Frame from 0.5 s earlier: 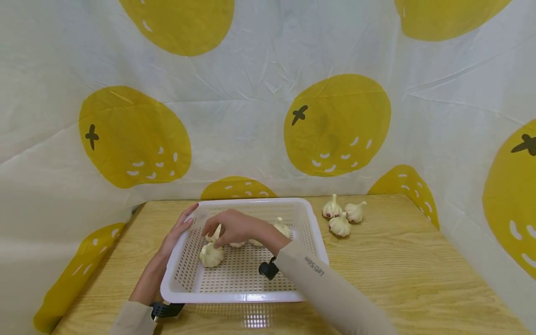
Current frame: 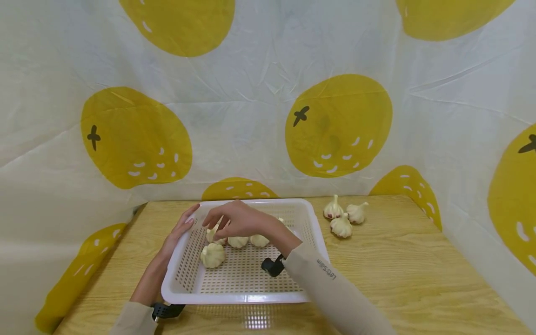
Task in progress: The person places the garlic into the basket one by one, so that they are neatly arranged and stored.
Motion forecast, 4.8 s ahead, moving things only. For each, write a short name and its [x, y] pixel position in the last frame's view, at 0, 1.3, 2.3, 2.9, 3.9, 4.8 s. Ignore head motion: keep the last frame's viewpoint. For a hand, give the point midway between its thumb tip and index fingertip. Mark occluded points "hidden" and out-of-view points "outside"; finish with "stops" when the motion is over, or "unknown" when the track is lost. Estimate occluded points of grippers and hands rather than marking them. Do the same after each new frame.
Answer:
right hand: [213, 235] [286, 192] [342, 191] [362, 189] [370, 198] [357, 210]

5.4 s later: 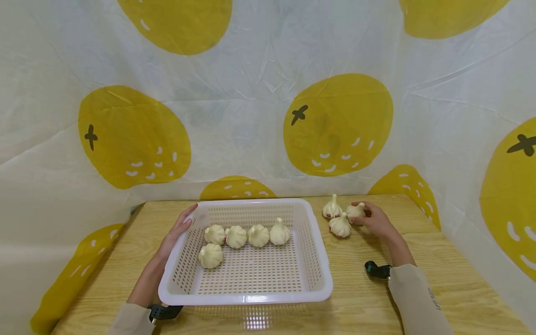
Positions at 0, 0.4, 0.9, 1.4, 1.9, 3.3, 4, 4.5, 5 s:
white garlic bulb: [356, 213] [357, 212] [358, 208] [359, 204] [358, 199] [342, 194] [332, 196] [324, 198] [312, 201]
right hand: [357, 212] [358, 211] [360, 207] [361, 204] [358, 199] [343, 193] [331, 196] [324, 199] [313, 202]

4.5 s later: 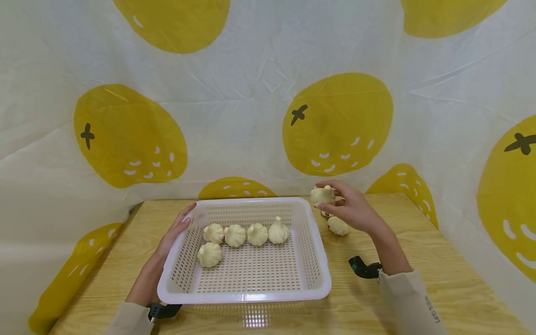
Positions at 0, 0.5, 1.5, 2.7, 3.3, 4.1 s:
white garlic bulb: [322, 196] [311, 200] [272, 203] [236, 237] [235, 249] [234, 255]
right hand: [323, 197] [311, 201] [270, 207] [236, 239] [237, 254] [237, 259]

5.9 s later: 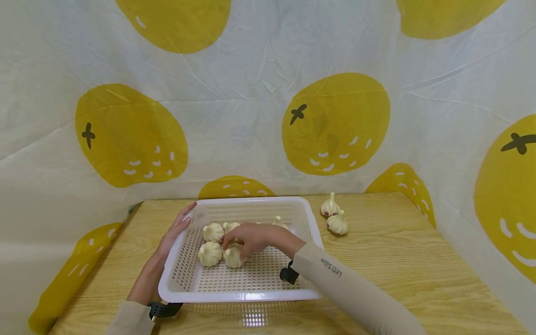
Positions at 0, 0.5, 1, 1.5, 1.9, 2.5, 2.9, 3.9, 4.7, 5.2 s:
right hand: [237, 256] [238, 252] [237, 246] [241, 232] [255, 213] [289, 196] [318, 189] [345, 208] [344, 222] [343, 226]

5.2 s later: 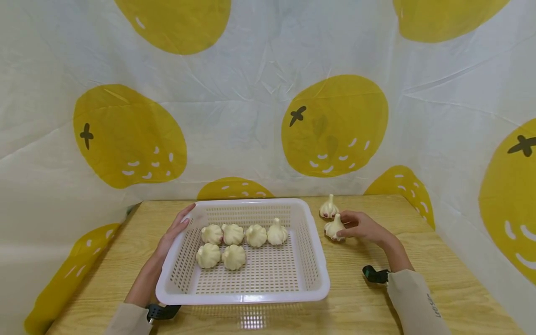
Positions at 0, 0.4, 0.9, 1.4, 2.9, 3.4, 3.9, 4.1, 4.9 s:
white garlic bulb: [335, 230] [336, 232] [335, 232] [336, 232] [337, 225] [338, 220] [339, 217] [340, 215] [333, 207]
right hand: [342, 229] [340, 228] [339, 230] [339, 230] [340, 226] [340, 221] [342, 217] [342, 215] [337, 208]

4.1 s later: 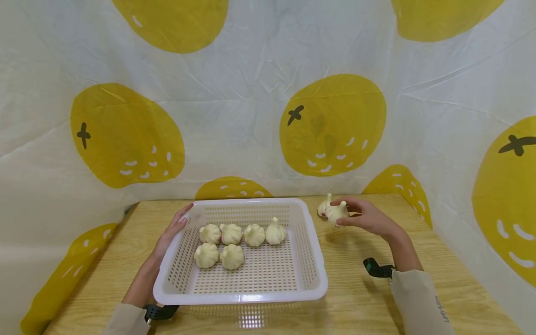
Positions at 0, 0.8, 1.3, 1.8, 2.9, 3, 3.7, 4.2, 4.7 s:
white garlic bulb: [338, 214] [331, 206] [324, 206] [311, 210] [278, 215] [274, 216] [259, 224] [258, 236] [257, 245]
right hand: [340, 214] [335, 207] [325, 207] [314, 213] [278, 220] [274, 220] [258, 229] [258, 241] [257, 249]

